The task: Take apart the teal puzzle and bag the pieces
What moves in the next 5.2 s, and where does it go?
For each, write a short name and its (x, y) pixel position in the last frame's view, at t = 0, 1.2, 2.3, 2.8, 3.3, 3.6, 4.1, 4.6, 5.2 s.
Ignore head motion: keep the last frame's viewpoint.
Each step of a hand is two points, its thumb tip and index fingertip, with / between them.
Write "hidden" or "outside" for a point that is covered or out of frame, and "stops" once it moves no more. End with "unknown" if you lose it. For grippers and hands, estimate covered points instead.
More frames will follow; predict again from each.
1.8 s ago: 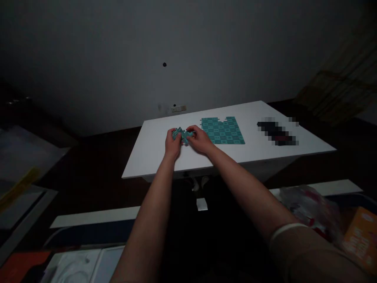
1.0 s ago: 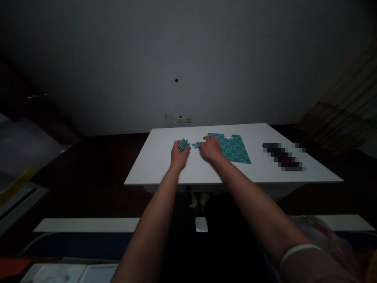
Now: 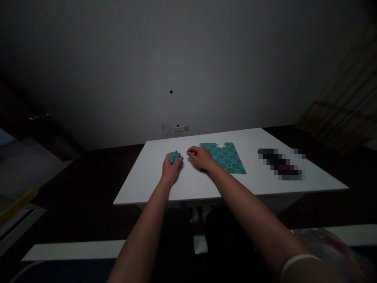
stack of teal puzzle pieces: (175, 157) (185, 142) (189, 141) (188, 141) (187, 141) (189, 141) stops
left hand: (182, 157)/(177, 155) (190, 142)/(187, 142) (193, 144)/(189, 138) unknown
right hand: (188, 152)/(186, 153) (202, 144)/(197, 143) (201, 151)/(199, 150) (201, 146)/(197, 145) (202, 139)/(202, 136) (196, 146)/(198, 139) (197, 145)/(198, 145) (199, 142)/(202, 142) (199, 145)/(200, 141)

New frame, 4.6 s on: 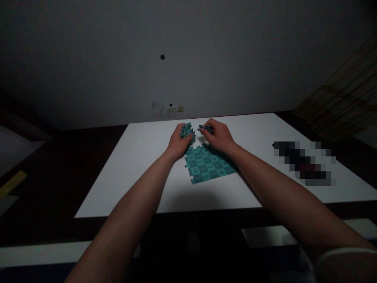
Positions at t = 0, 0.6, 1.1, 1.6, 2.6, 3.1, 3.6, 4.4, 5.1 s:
stack of teal puzzle pieces: (187, 130) (188, 130) (186, 130) (189, 131) (180, 129) (175, 129) (178, 130) (186, 134) (187, 136)
teal checkered puzzle: (210, 160) (210, 160) (210, 160) (210, 160) (210, 160) (205, 159) (206, 158) (210, 158) (210, 170)
teal puzzle corner piece: hidden hidden hidden hidden hidden hidden hidden (214, 134) (206, 134)
right hand: (199, 130)/(204, 130) (199, 135)/(201, 129) (202, 149)/(203, 142) (198, 141)/(198, 136) (198, 141)/(195, 135) (187, 153)/(185, 145) (191, 138)/(189, 134) (214, 134)/(223, 133) (208, 137)/(207, 133)

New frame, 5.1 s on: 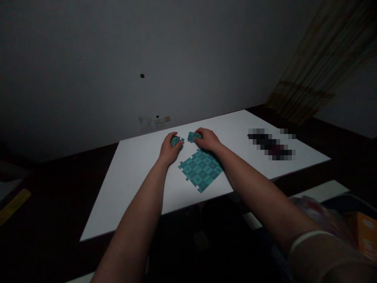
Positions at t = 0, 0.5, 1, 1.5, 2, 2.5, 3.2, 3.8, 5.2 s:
teal checkered puzzle: (202, 166) (202, 166) (202, 166) (202, 166) (202, 166) (203, 169) (205, 157) stops
teal puzzle corner piece: (193, 137) (188, 145) (190, 142) (194, 138) (192, 140) hidden hidden hidden hidden
right hand: (195, 140)/(194, 136) (187, 145)/(183, 142) (192, 145)/(186, 134) (194, 140)/(192, 134) (188, 144)/(187, 139) (190, 177)/(180, 165) (187, 161)/(185, 153) (188, 148)/(182, 144) (201, 174)/(187, 154)

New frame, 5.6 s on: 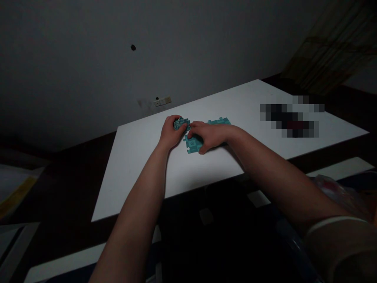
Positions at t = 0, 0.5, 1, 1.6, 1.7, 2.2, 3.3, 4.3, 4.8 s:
teal checkered puzzle: (208, 137) (205, 133) (205, 134) (205, 132) (204, 132) (207, 130) (219, 125) stops
left hand: (184, 125)/(181, 121) (180, 123)/(176, 119) (179, 122)/(174, 119) (179, 122)/(174, 120) (178, 122)/(174, 120) (179, 122)/(174, 119) (184, 125)/(179, 120) stops
right hand: (200, 154)/(187, 140) (189, 154)/(181, 134) (188, 155)/(181, 137) (187, 152)/(179, 133) (186, 151)/(178, 132) (186, 135)/(177, 127) (189, 126)/(187, 120) (191, 124)/(187, 123) (193, 120)/(188, 117)

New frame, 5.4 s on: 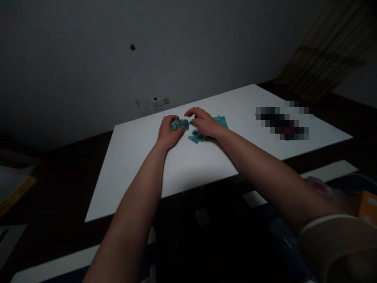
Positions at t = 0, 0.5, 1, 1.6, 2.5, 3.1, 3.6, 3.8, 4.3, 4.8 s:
right hand: (193, 124)/(184, 117) (194, 121)/(188, 112) (188, 122)/(189, 114) (189, 142)/(187, 132) (189, 139)/(186, 132) (191, 128)/(182, 126) (191, 127)/(183, 126) (190, 128)/(183, 126) (191, 126)/(186, 122) (194, 128)/(192, 121)

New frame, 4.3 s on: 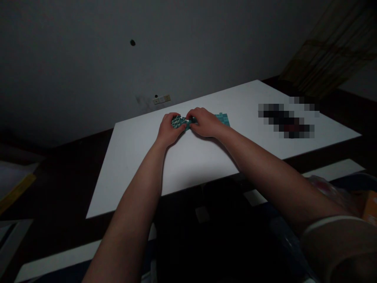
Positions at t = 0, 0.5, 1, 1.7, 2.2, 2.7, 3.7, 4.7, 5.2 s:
teal checkered puzzle: (220, 123) (220, 123) (215, 128) (213, 128) (212, 129) (214, 128) (217, 130) stops
left hand: (184, 126)/(180, 118) (184, 126)/(180, 119) (184, 127)/(180, 119) (178, 123)/(174, 118) (176, 123)/(171, 118) (176, 123)/(171, 117) (180, 126)/(178, 118) stops
right hand: (191, 124)/(186, 120) (195, 126)/(192, 118) (201, 124)/(199, 119) (196, 125)/(195, 120) (193, 129)/(190, 122) (189, 129)/(190, 121) (189, 127)/(186, 124) stops

